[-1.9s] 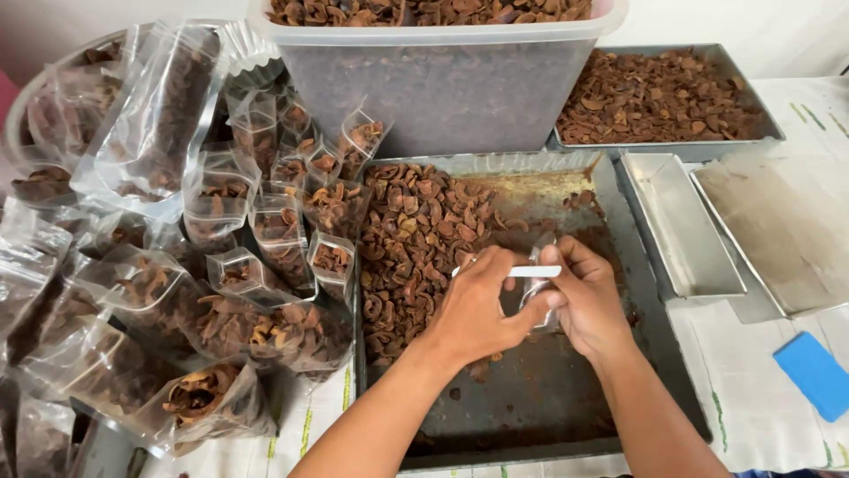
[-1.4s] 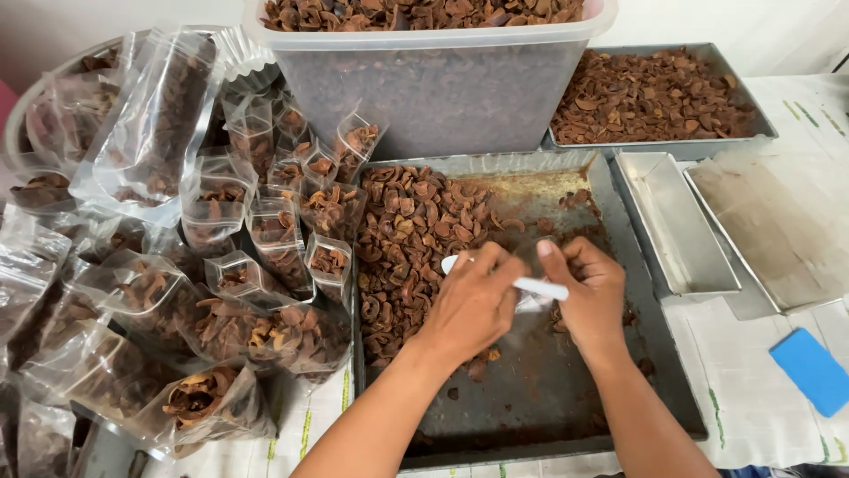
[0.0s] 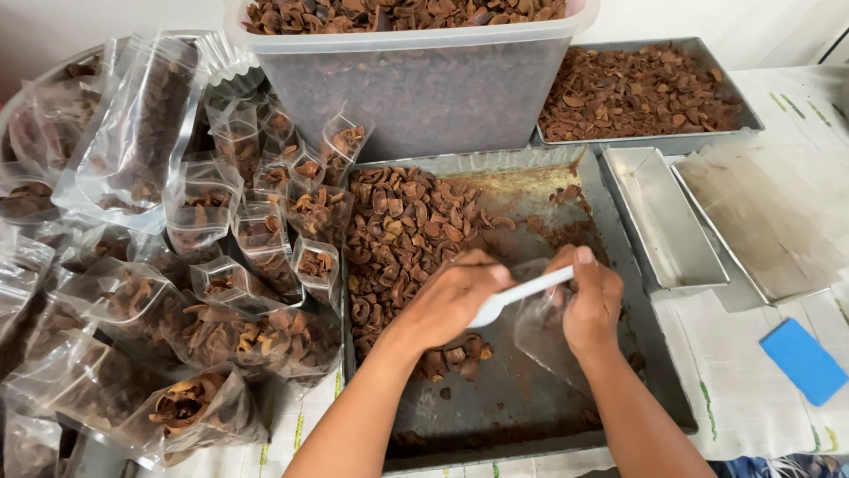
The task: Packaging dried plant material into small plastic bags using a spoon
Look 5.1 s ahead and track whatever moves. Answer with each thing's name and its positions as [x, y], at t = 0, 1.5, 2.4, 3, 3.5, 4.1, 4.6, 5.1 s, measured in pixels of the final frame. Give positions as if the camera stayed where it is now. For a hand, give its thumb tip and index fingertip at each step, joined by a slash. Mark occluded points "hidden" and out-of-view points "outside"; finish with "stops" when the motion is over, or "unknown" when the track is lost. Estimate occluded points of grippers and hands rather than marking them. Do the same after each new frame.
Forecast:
white plastic spoon: [521, 291] [565, 264] [549, 270] [559, 267] [559, 278] [570, 258] [482, 335] [468, 265]
small clear plastic bag: [547, 325] [486, 263] [494, 259] [491, 267] [517, 285] [482, 242] [419, 221] [418, 223]
left hand: [505, 287]/[510, 294] [448, 263]/[475, 238] [476, 257]/[477, 249] [508, 286]/[514, 288] [501, 297]/[511, 300] [453, 263]/[465, 272] [403, 244]/[421, 255] [400, 243]/[420, 254]
right hand: [584, 250]/[535, 279] [659, 237]/[599, 228] [521, 260]/[512, 256] [525, 263]/[523, 249] [532, 267]/[531, 247] [616, 213]/[578, 221] [493, 289]/[488, 308] [507, 251]/[483, 260]

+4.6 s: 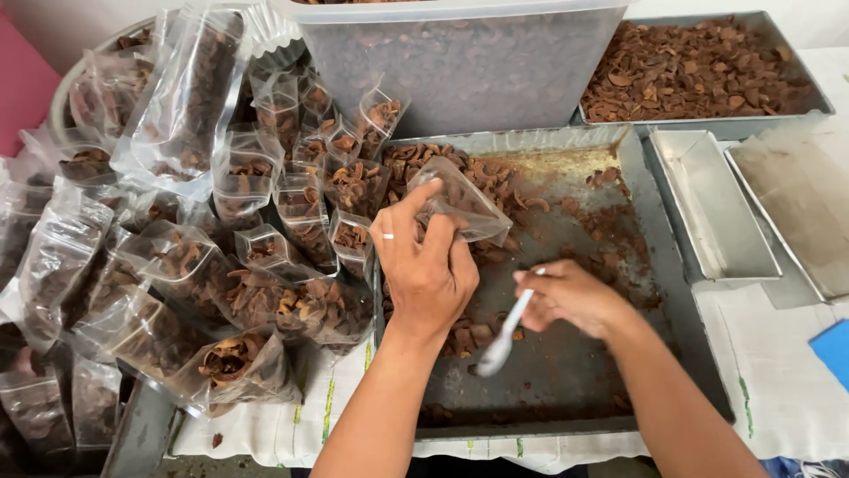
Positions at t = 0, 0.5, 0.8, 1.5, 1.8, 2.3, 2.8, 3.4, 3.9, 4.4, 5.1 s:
white plastic spoon: [511, 323] [500, 251] [502, 251] [530, 217] [588, 207] [576, 221] [571, 231] [599, 229] [520, 217] [514, 210] [570, 204]
small clear plastic bag: [459, 203] [458, 204] [452, 202] [495, 236] [509, 248] [510, 264] [520, 267] [512, 277] [508, 280] [503, 265] [514, 268]
left hand: [441, 226]/[459, 237] [438, 225]/[457, 236] [432, 221]/[451, 232] [462, 233]/[473, 251] [495, 246]/[493, 246] [500, 252]/[504, 251] [507, 267]/[512, 270] [506, 283]/[506, 277] [491, 273]/[501, 259] [476, 262]/[482, 258] [494, 267]/[508, 252]
right hand: [525, 277]/[518, 296] [542, 239]/[516, 247] [544, 234]/[517, 240] [593, 209]/[557, 212] [672, 195]/[619, 196] [670, 205]/[607, 209] [628, 231]/[581, 230] [658, 192]/[623, 210] [566, 201]/[535, 210] [572, 200]/[538, 204] [654, 175]/[595, 190]

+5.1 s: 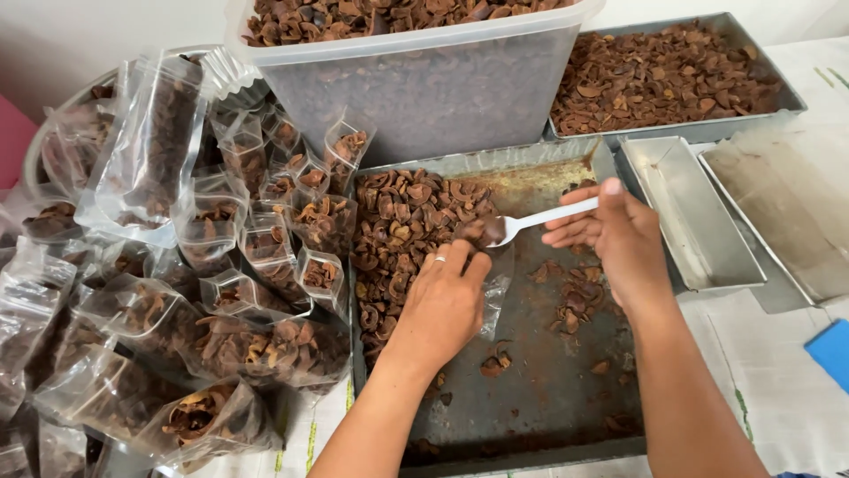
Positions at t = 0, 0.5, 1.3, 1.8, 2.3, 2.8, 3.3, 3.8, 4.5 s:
white plastic spoon: [541, 218] [570, 217] [495, 225] [549, 198] [542, 232] [585, 200] [497, 210] [487, 236] [513, 211]
small clear plastic bag: [491, 285] [488, 286] [487, 285] [496, 287] [495, 291] [496, 287] [500, 295] [503, 300] [505, 301]
left hand: [471, 286]/[483, 270] [477, 294]/[483, 278] [469, 288]/[482, 279] [472, 290]/[490, 284] [478, 288]/[489, 282] [489, 306]/[498, 295] [493, 309]/[504, 298] [493, 306]/[502, 297] [484, 307]/[503, 292]
right hand: [619, 184]/[565, 202] [644, 186]/[601, 204] [542, 215]/[512, 218] [629, 184]/[579, 189] [617, 194]/[565, 217] [664, 189]/[614, 194] [543, 213]/[520, 208] [534, 220]/[510, 224] [580, 193]/[548, 202]

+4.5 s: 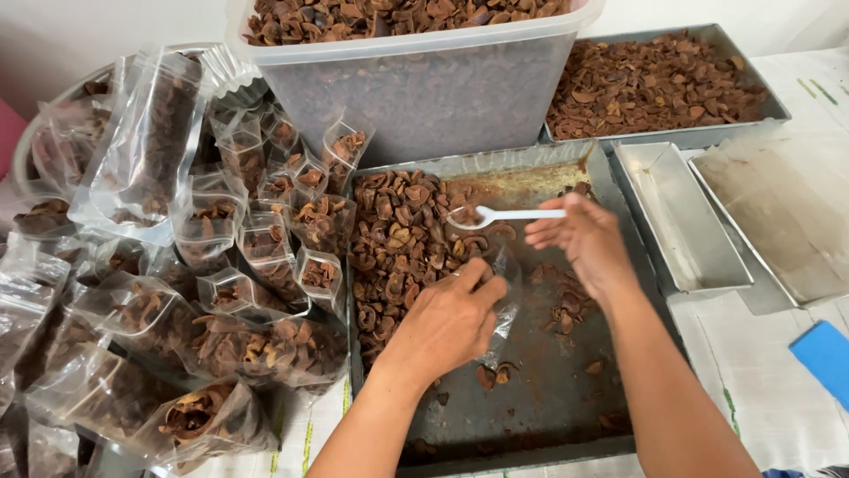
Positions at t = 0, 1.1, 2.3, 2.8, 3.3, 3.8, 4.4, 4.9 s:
white plastic spoon: [508, 215] [584, 221] [477, 240] [544, 222] [557, 235] [497, 235] [500, 221] [550, 227]
small clear plastic bag: [501, 303] [503, 298] [523, 324] [506, 309] [503, 308] [514, 353] [507, 302] [495, 294]
left hand: [480, 309]/[499, 294] [496, 312]/[506, 297] [523, 342]/[522, 333] [491, 312]/[503, 303] [495, 322]/[510, 310] [516, 349]/[520, 333] [499, 320]/[505, 309] [481, 303]/[489, 294]
right hand: [573, 198]/[542, 207] [671, 202]/[628, 208] [521, 223]/[502, 231] [610, 186]/[575, 199] [627, 207]/[589, 217] [538, 215]/[521, 226] [554, 202]/[526, 213] [616, 184]/[573, 204]

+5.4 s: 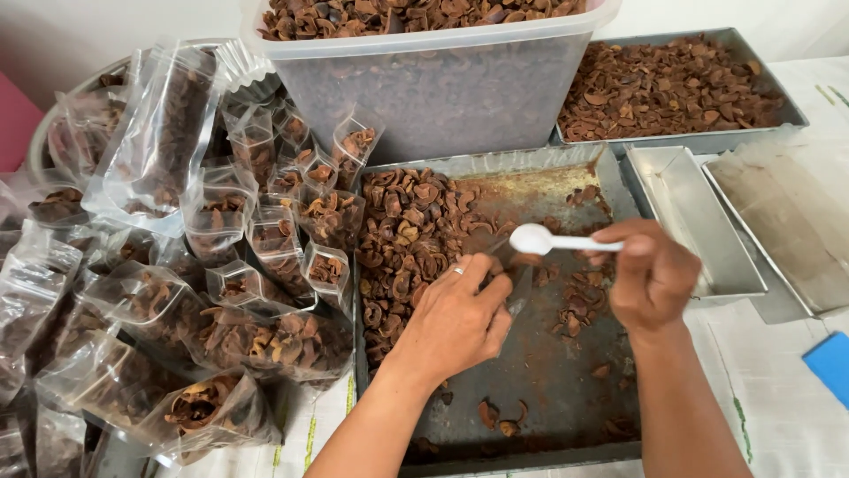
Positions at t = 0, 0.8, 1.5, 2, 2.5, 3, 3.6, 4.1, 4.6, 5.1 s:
white plastic spoon: [570, 242] [485, 227] [489, 236] [581, 220] [576, 243] [583, 223] [498, 317] [577, 417] [496, 358] [473, 301]
small clear plastic bag: [505, 283] [538, 321] [531, 309] [521, 307] [515, 301] [476, 239] [416, 167] [409, 210] [409, 192] [393, 197]
left hand: [497, 303]/[502, 296] [520, 325]/[519, 324] [511, 321]/[524, 314] [509, 311]/[509, 303] [506, 302]/[507, 295] [487, 258]/[483, 260] [431, 187]/[427, 196] [415, 232]/[414, 246] [419, 217]/[418, 228] [405, 222]/[407, 232]
right hand: [635, 240]/[595, 236] [525, 221]/[508, 224] [546, 214]/[519, 227] [653, 169]/[612, 202] [658, 219]/[619, 228] [639, 178]/[621, 205] [526, 304]/[531, 305] [616, 409]/[599, 408] [533, 367]/[531, 367] [491, 322]/[489, 299]

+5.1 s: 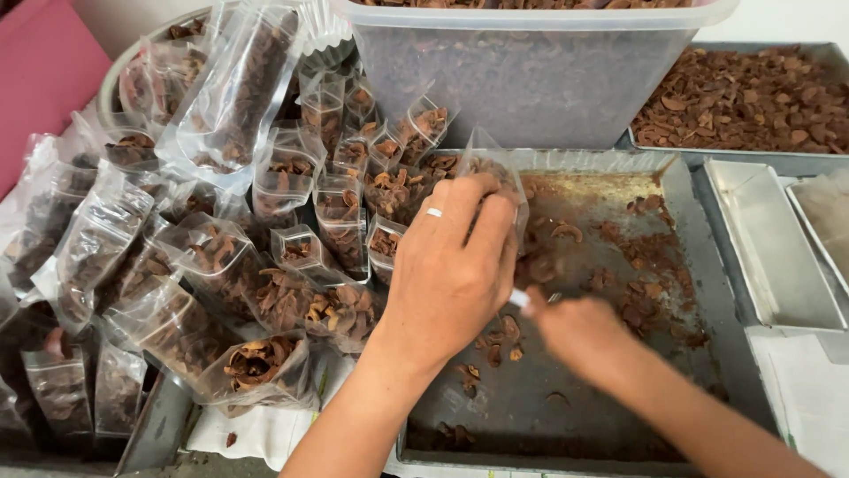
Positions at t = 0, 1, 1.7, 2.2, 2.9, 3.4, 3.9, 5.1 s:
white plastic spoon: [517, 297] [536, 429] [471, 406] [525, 328] [601, 217] [672, 205] [620, 237] [661, 195]
small clear plastic bag: [492, 179] [476, 187] [488, 185] [498, 173] [549, 233] [536, 231] [545, 231] [550, 225]
left hand: [500, 207]/[502, 217] [483, 224]/[489, 225] [499, 223]/[508, 222] [500, 207]/[514, 217] [525, 263]/[539, 241] [519, 240]/[530, 238] [517, 244]/[550, 231] [533, 251]/[573, 237]
right hand: [535, 321]/[533, 298] [567, 425]/[584, 426] [510, 415]/[524, 409] [541, 309]/[551, 320] [631, 234]/[622, 244] [711, 187]/[696, 200] [678, 210]/[655, 223] [752, 179]/[695, 185]

